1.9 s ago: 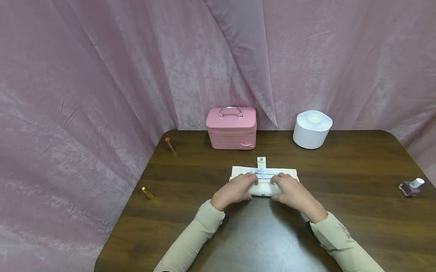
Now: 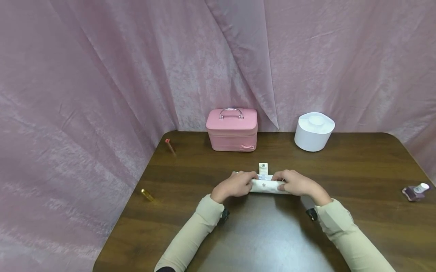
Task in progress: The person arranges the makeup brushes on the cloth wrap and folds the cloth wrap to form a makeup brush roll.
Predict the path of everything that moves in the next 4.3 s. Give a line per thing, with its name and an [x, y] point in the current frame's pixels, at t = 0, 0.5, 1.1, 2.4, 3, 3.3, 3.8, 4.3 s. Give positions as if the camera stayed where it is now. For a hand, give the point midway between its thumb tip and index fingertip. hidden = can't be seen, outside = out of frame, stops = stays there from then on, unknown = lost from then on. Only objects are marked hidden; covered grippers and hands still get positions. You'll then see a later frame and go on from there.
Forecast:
right hand: [272, 185] [272, 178] [272, 176] [263, 170] [262, 175] [262, 178] [263, 180] unknown

